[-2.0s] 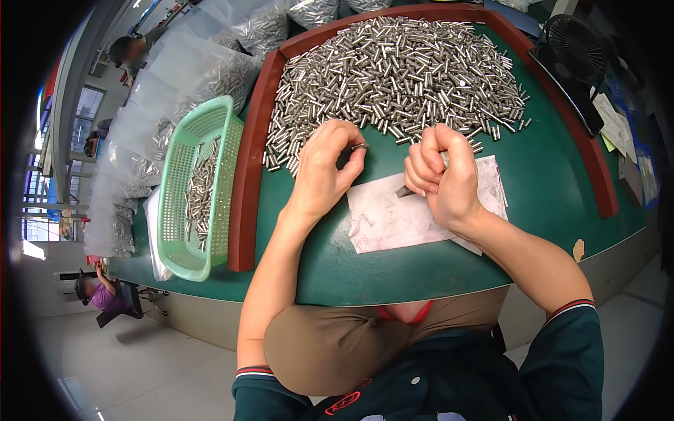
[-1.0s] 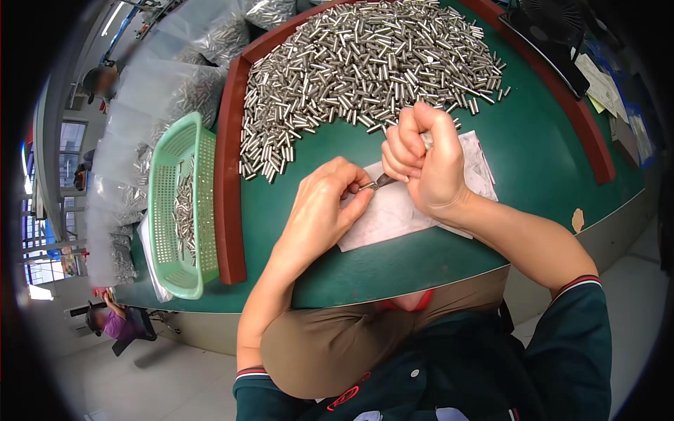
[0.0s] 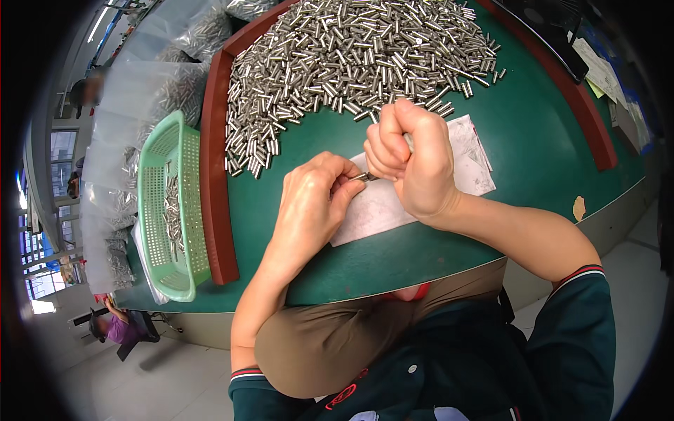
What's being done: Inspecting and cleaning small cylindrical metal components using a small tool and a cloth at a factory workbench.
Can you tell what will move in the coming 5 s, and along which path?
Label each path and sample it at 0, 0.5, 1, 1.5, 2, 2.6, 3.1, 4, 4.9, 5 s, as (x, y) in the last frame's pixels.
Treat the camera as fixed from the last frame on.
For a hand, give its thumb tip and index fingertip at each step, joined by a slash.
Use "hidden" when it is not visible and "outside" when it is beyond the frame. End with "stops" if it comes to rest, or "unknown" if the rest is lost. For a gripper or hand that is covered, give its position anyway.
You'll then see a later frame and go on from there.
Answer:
small steel cylinder: (359, 177) (358, 175) (346, 153) (323, 139) hidden hidden hidden hidden hidden hidden
small steel cylinder: hidden hidden hidden hidden hidden (279, 127) (329, 146) (341, 152) (361, 174) (363, 176)
left hand: (355, 185)/(347, 175) (355, 181)/(346, 175) (345, 157)/(348, 156) (306, 138)/(331, 135) (274, 135)/(271, 129) (270, 134)/(273, 123) (319, 149)/(318, 144) (337, 157)/(336, 156) unknown
right hand: (391, 109)/(405, 153) (383, 112)/(395, 161) (391, 97)/(403, 146) (391, 95)/(403, 143) (390, 101)/(406, 141) (386, 101)/(404, 142) (388, 98)/(403, 141) (389, 96)/(404, 141) (400, 97)/(411, 143) (398, 94)/(408, 143)

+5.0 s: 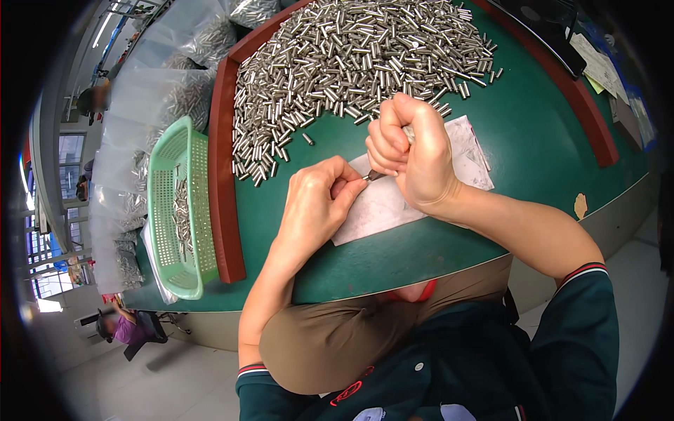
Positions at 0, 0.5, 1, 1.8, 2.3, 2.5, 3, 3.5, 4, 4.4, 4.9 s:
small pointed deburring tool: (376, 174) (373, 175) (374, 173) (373, 173) (373, 171) (374, 171) (375, 172) (358, 167) stops
small steel cylinder: (364, 178) (366, 176) (334, 158) (300, 155) (308, 154) (308, 151) (317, 152) (349, 165) stops
left hand: (357, 185)/(348, 184) (354, 179)/(344, 180) (325, 152)/(341, 150) (300, 161)/(308, 127) (310, 161)/(313, 122) (310, 158)/(314, 121) (317, 157)/(312, 113) (347, 174)/(340, 111) (348, 175)/(342, 112) stops
right hand: (394, 97)/(404, 144) (381, 104)/(394, 153) (388, 97)/(404, 141) stops

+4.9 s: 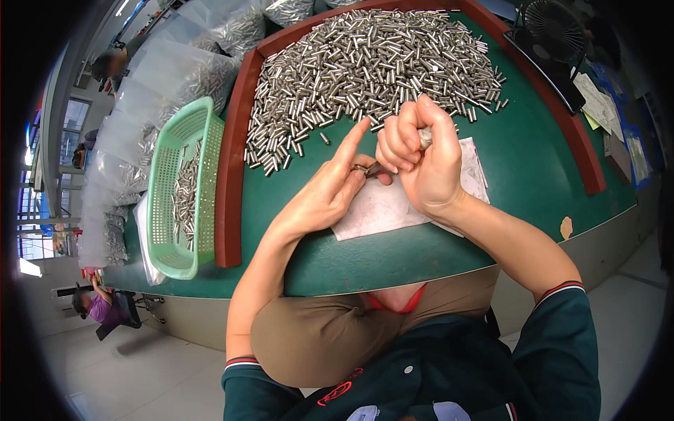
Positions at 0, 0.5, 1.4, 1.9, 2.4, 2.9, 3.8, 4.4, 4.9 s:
small steel cylinder: (324, 138) (324, 138) (332, 136) (342, 145) (341, 147) (369, 182) (369, 182) (346, 153) (336, 155)
left hand: (358, 176)/(364, 122) (348, 171)/(354, 120) (328, 138)/(330, 142) (336, 147)/(344, 141) (335, 143)/(348, 145) (366, 188)/(352, 183) (366, 185)/(352, 186) (337, 148)/(350, 147) (321, 136)/(338, 147)

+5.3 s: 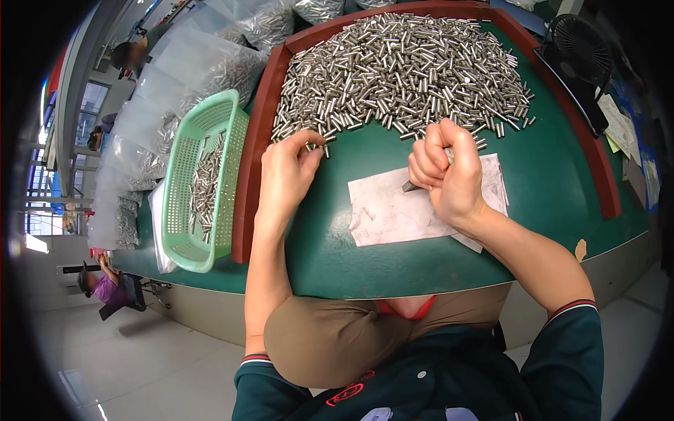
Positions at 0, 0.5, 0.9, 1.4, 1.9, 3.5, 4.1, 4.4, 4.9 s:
small steel cylinder: (317, 146) (353, 155) (354, 155) (395, 190) (394, 189) (370, 162) hidden hidden hidden
left hand: (314, 151)/(315, 145) (346, 158)/(344, 158) (350, 156)/(349, 160) (386, 193)/(378, 192) (388, 193)/(378, 191) (366, 155)/(378, 154) (332, 139)/(323, 138) (337, 131)/(337, 139) (362, 158)/(367, 150)

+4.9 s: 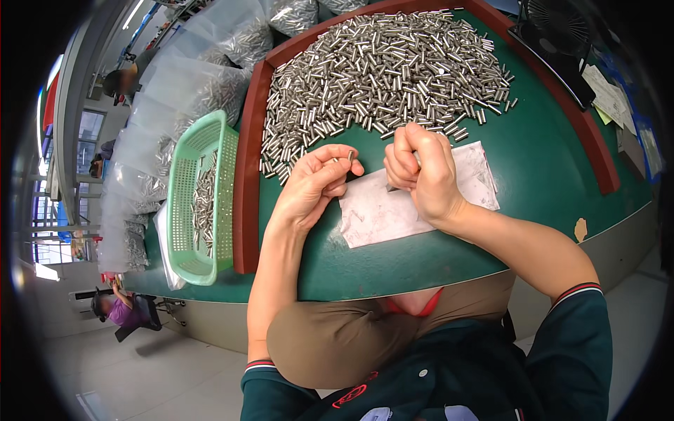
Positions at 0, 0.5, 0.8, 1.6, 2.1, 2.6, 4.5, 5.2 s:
small steel cylinder: hidden hidden hidden (338, 149) (356, 163) (347, 158) hidden hidden
left hand: (346, 162)/(351, 154) (345, 161)/(354, 157) (286, 139)/(298, 152) (331, 153)/(331, 157) (349, 161)/(360, 160) (338, 153)/(357, 155) (328, 136)/(322, 150) (327, 143)/(330, 147)

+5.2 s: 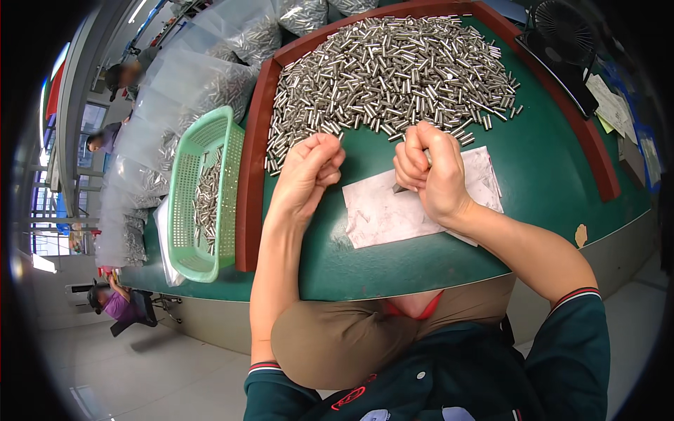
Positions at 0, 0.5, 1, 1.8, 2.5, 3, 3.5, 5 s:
small steel cylinder: (340, 138) (359, 157) hidden hidden hidden hidden hidden hidden
small steel cylinder: hidden hidden hidden (353, 147) (364, 162) (362, 165) hidden hidden
left hand: (334, 142)/(337, 147) (351, 155)/(360, 152) (303, 126)/(323, 146) (349, 155)/(347, 160) (356, 159)/(365, 159) (352, 155)/(365, 163) (326, 141)/(344, 150) (368, 172)/(373, 173)

